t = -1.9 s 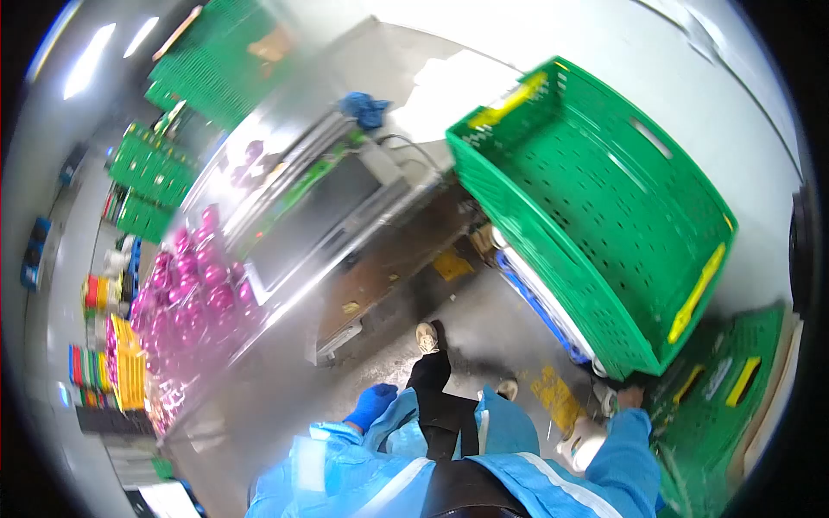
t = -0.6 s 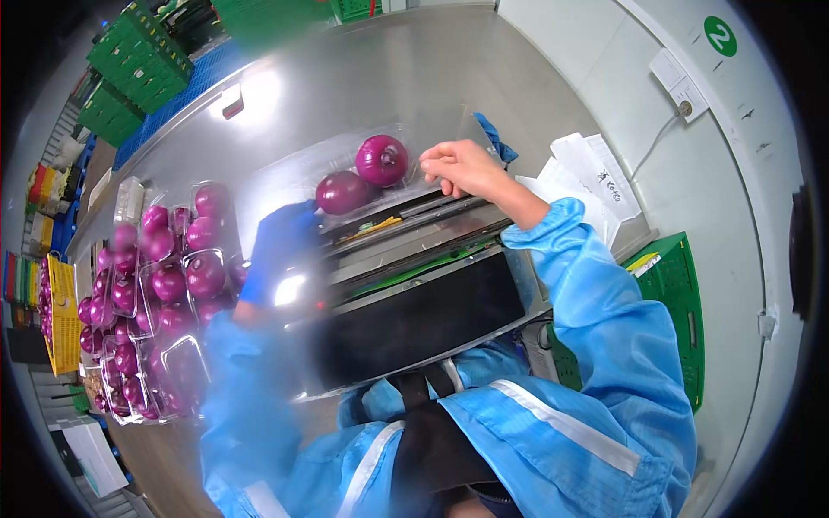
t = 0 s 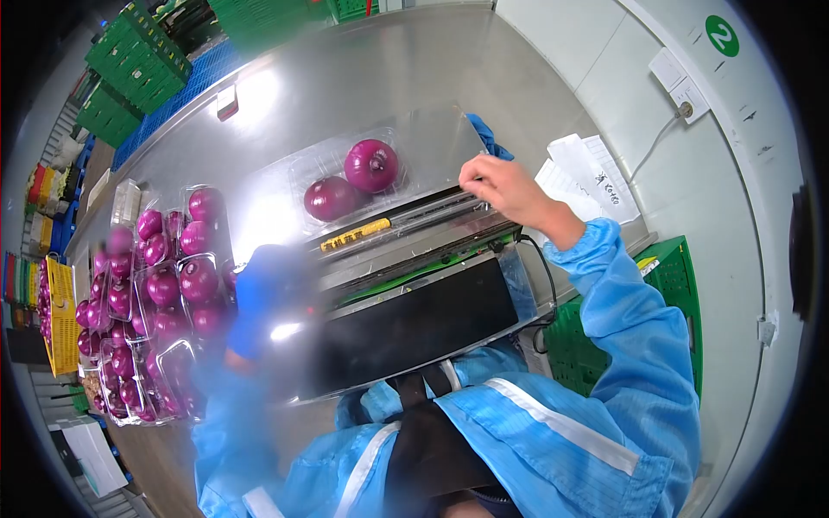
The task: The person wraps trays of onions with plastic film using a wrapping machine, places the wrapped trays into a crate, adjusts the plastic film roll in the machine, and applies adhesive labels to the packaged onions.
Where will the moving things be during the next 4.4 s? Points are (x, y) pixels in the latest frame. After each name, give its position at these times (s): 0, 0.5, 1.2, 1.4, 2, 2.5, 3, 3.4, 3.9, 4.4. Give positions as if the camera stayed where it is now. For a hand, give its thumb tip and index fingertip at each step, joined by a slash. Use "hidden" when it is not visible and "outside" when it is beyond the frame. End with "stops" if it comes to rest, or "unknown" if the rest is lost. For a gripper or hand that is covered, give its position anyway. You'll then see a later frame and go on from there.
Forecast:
clear tray of two red onions: (351, 183) (351, 183) (351, 183) (351, 183) (351, 183) (349, 184) (401, 328) (406, 329) (415, 402) (441, 473)
clear plastic wrapping film: (389, 246) (394, 239) (395, 237) (392, 230) (386, 266) (353, 191) (396, 298) (406, 310) (390, 251) (390, 251)
left hand: (294, 270)/(297, 258) (296, 264)/(300, 259) (290, 259)/(292, 258) (289, 257)/(291, 257) (257, 307)/(261, 309) (297, 188)/(284, 170) (336, 330)/(340, 333) (310, 334)/(326, 346) (376, 388)/(388, 386) (414, 411)/(413, 400)
right hand: (468, 196)/(467, 185) (486, 205)/(480, 195) (485, 198)/(479, 189) (479, 177)/(475, 181) (532, 209)/(525, 213) (387, 147)/(399, 139) (446, 284)/(453, 282) (471, 270)/(483, 286) (451, 359)/(455, 369) (437, 443)/(459, 439)

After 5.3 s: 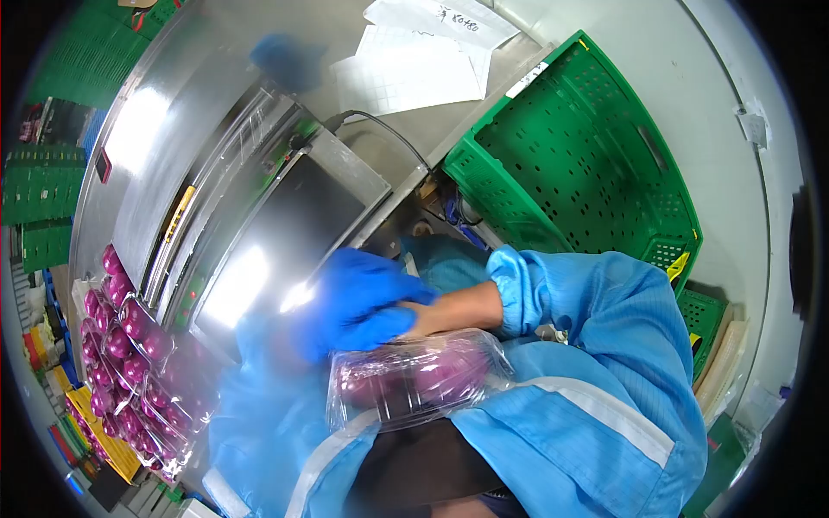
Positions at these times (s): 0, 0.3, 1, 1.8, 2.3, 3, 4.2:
clear tray of two red onions: (414, 379) (404, 373) (570, 124) (534, 113) stops
clear tray of two red onions: hidden hidden hidden hidden (78, 375) (98, 360) (137, 183)
left hand: (414, 330)/(424, 293) (482, 324)/(499, 299) (437, 177)/(461, 182) (392, 280)/(393, 267) (153, 423)/(142, 424) (115, 386)/(115, 384) (125, 230)/(120, 222)
right hand: (371, 349)/(354, 347) (405, 246)/(396, 237) (597, 109)/(582, 115) (565, 37)/(570, 27) (123, 319)/(118, 313) (92, 334)/(91, 331) (146, 157)/(151, 145)

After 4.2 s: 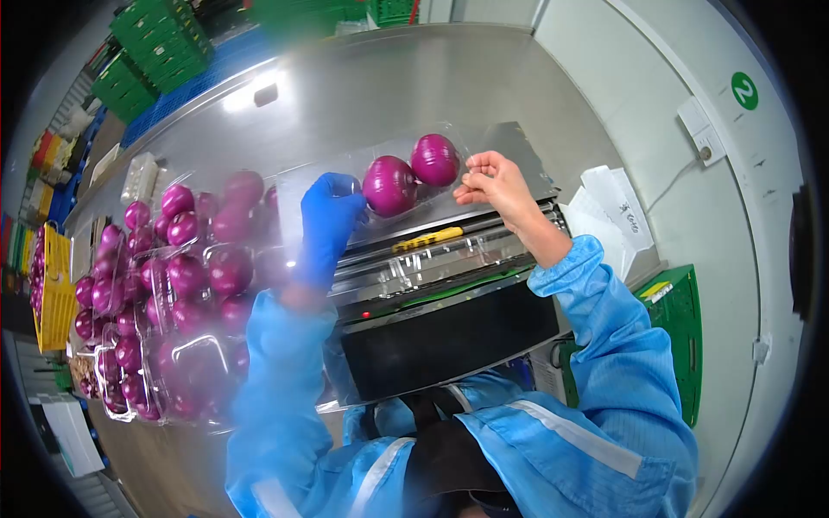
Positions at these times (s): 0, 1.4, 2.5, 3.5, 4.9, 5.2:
clear tray of two red onions: (412, 174) (457, 176) (452, 406) (495, 444) (652, 338) (652, 338)
clear plastic wrapping film: (434, 263) (430, 167) (435, 251) stops
left hand: (360, 199)/(356, 185) (368, 136)/(340, 114) (378, 411)/(382, 413) (596, 407)/(595, 404) (509, 438)/(506, 433) (502, 474)/(510, 457)
right hand: (466, 173)/(467, 165) (494, 127)/(495, 111) (530, 362)/(536, 372) (616, 428)/(616, 359) (641, 366)/(642, 355) (553, 463)/(549, 462)

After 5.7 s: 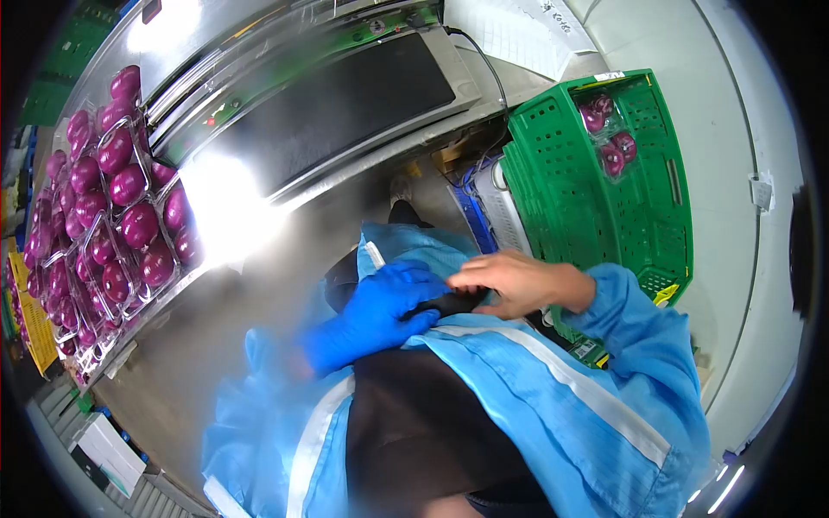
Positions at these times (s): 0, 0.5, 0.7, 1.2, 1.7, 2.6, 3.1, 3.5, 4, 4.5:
clear tray of two red onions: (108, 263) (108, 263) (108, 263) (108, 263) (108, 263) (108, 263) (101, 261) (134, 75) outside outside
clear plastic wrapping film: (290, 51) (290, 51) (290, 51) (290, 51) (290, 51) (290, 51) (290, 51) (290, 51) (290, 51) (283, 17)
left hand: (435, 318)/(445, 291) (428, 267)/(438, 262) (440, 259)/(436, 259) (428, 249)/(427, 251) (432, 206)/(425, 211) (178, 224)/(193, 202) (118, 312)/(110, 309) (92, 124)/(93, 106) (200, 17)/(203, 1) (111, 95)/(123, 86)
right hand: (479, 311)/(457, 293) (489, 316)/(478, 299) (488, 314)/(475, 292) (478, 292)/(462, 281) (468, 260)/(450, 226) (165, 148)/(169, 140) (93, 225)/(92, 222) (183, 34)/(184, 24) outside outside

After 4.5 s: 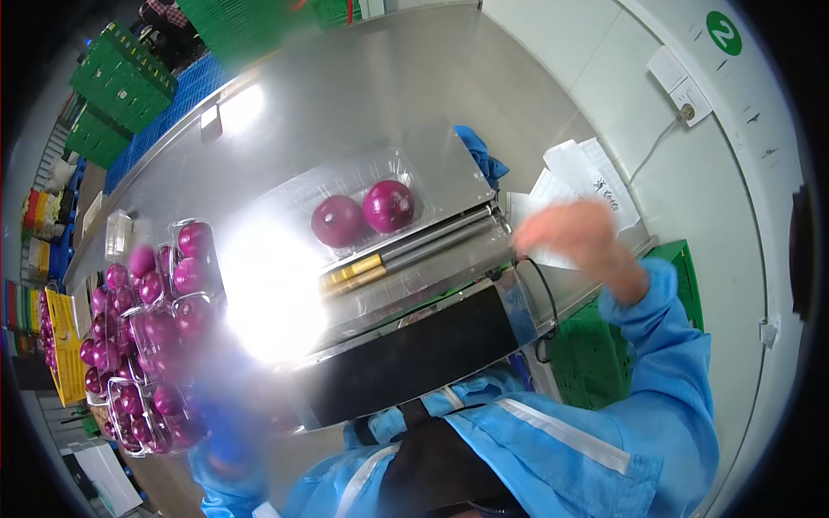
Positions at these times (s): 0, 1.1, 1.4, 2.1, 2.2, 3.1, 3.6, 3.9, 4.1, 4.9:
clear tray of two red onions: (363, 214) (411, 377) (429, 419) (462, 490) (483, 482) (653, 356) (658, 346) stops
clear plastic wrapping film: (382, 291) (411, 349) (402, 285) (402, 285) (402, 285) (402, 285) (402, 285) (402, 285) (402, 285) hidden
left hand: (226, 364)/(236, 355) (307, 380)/(324, 394) (367, 414)/(376, 414) (495, 458)/(519, 435) (519, 447)/(537, 430) (537, 357)/(534, 359) (543, 373)/(541, 370) (499, 381)/(504, 375) (472, 387)/(482, 374) (101, 401)/(106, 392)
right hand: (536, 244)/(523, 235) (476, 310)/(490, 330) (469, 374)/(470, 385) (456, 444)/(440, 442) (492, 401)/(484, 391) (670, 357)/(664, 359) (626, 307)/(648, 285) (623, 299)/(640, 278) (623, 295)/(636, 277) (106, 319)/(107, 307)

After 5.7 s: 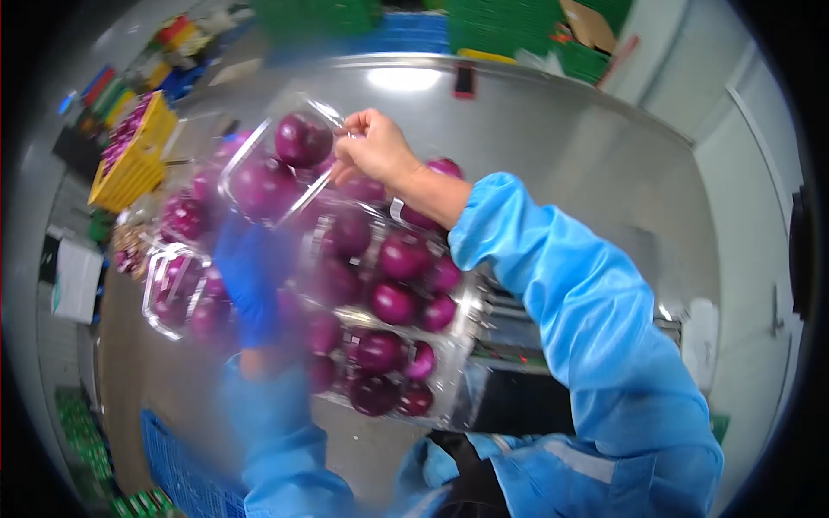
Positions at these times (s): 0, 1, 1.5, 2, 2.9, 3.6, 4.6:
clear tray of two red onions: (284, 163) (637, 274) (637, 274) (604, 400) (546, 454) (605, 511) (595, 498)
clear plastic wrapping film: hidden (635, 344) (649, 248) (623, 377) (621, 350) (621, 350) hidden
left hand: (257, 227)/(248, 202) (577, 334)/(613, 325) (626, 211)/(615, 186) (572, 393)/(563, 391) (556, 439)/(551, 439) (626, 507)/(647, 480) (621, 479)/(624, 476)
right hand: (339, 147)/(345, 128) (676, 346)/(670, 339) (679, 244)/(681, 224) (651, 388)/(646, 384) (566, 434)/(558, 436) (627, 482)/(616, 462) (597, 511)/(607, 473)

